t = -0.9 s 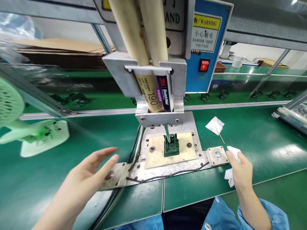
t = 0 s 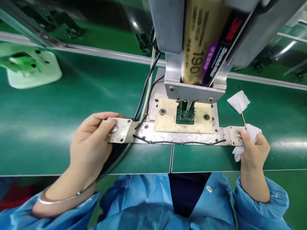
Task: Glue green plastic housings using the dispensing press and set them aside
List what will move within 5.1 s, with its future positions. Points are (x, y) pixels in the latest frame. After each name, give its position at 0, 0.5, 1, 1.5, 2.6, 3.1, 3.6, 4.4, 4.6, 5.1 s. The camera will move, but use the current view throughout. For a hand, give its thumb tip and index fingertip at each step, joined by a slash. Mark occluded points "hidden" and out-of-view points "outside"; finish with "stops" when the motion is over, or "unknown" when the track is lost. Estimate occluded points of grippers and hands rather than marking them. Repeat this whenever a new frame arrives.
green plastic housing: (186, 112) (186, 112) (186, 112) (186, 112) (186, 112) (186, 112) (186, 112) (180, 132) (185, 165) (191, 187)
white wiping cloth: (250, 136) (250, 135) (251, 135) (250, 135) (251, 135) (249, 136) (247, 137) (247, 135) (260, 157) (206, 197)
left hand: (118, 119)/(116, 117) (118, 120)/(116, 117) (118, 121)/(117, 117) (117, 120)/(116, 117) (118, 120)/(118, 117) (118, 119)/(116, 117) (125, 119)/(112, 103) (193, 122)/(187, 127) (199, 180)/(197, 151) (191, 197)/(213, 172)
right hand: (242, 130)/(245, 137) (243, 130)/(247, 140) (243, 130)/(248, 140) (242, 130)/(247, 141) (242, 130)/(246, 134) (240, 131)/(243, 138) (239, 131)/(240, 133) (240, 129)/(241, 134) (241, 151)/(248, 158) (217, 194)/(218, 216)

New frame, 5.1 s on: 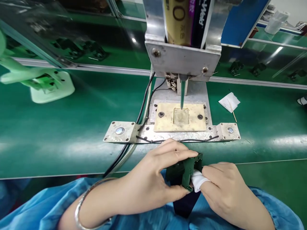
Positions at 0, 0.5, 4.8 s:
green plastic housing: (185, 171) (183, 164) hidden
left hand: (186, 181)/(201, 156) (184, 185)/(182, 151) (106, 51)/(101, 51)

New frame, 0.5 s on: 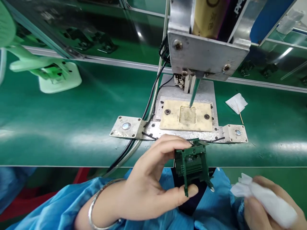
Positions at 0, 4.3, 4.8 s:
green plastic housing: hidden (111, 41) (115, 67)
left hand: (193, 187)/(194, 152) (114, 44)/(109, 43) (121, 70)/(117, 74)

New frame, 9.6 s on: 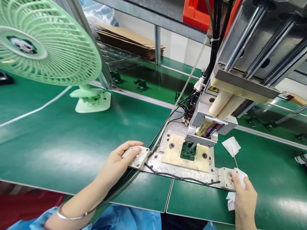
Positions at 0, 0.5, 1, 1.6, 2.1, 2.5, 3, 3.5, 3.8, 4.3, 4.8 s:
green plastic housing: (189, 151) (189, 151) (189, 151) (189, 149) (186, 159) (183, 202) (185, 229) outside outside outside (188, 217)
white wiping cloth: (239, 181) (240, 180) (240, 181) (239, 181) (239, 181) (225, 225) outside outside outside outside outside
right hand: (231, 172)/(234, 180) (234, 173)/(242, 189) (232, 173)/(236, 185) (232, 172)/(235, 184) (233, 171)/(235, 182) outside/(214, 218) outside outside outside outside outside/(228, 229)

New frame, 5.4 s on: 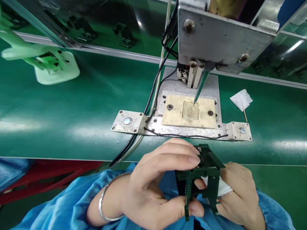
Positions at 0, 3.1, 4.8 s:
green plastic housing: hidden (131, 87) (188, 110)
white wiping cloth: (219, 186) (254, 146) (245, 134)
left hand: (204, 218)/(204, 165) (132, 86)/(127, 81) (134, 110)/(132, 107)
right hand: (210, 181)/(212, 194) (253, 140)/(252, 154) (239, 126)/(238, 132)

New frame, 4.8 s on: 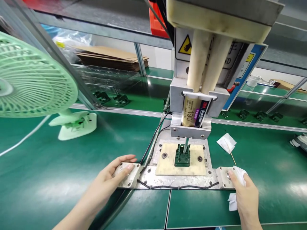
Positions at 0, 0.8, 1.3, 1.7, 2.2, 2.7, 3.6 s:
right hand: (230, 170)/(233, 177) (230, 171)/(236, 183) stops

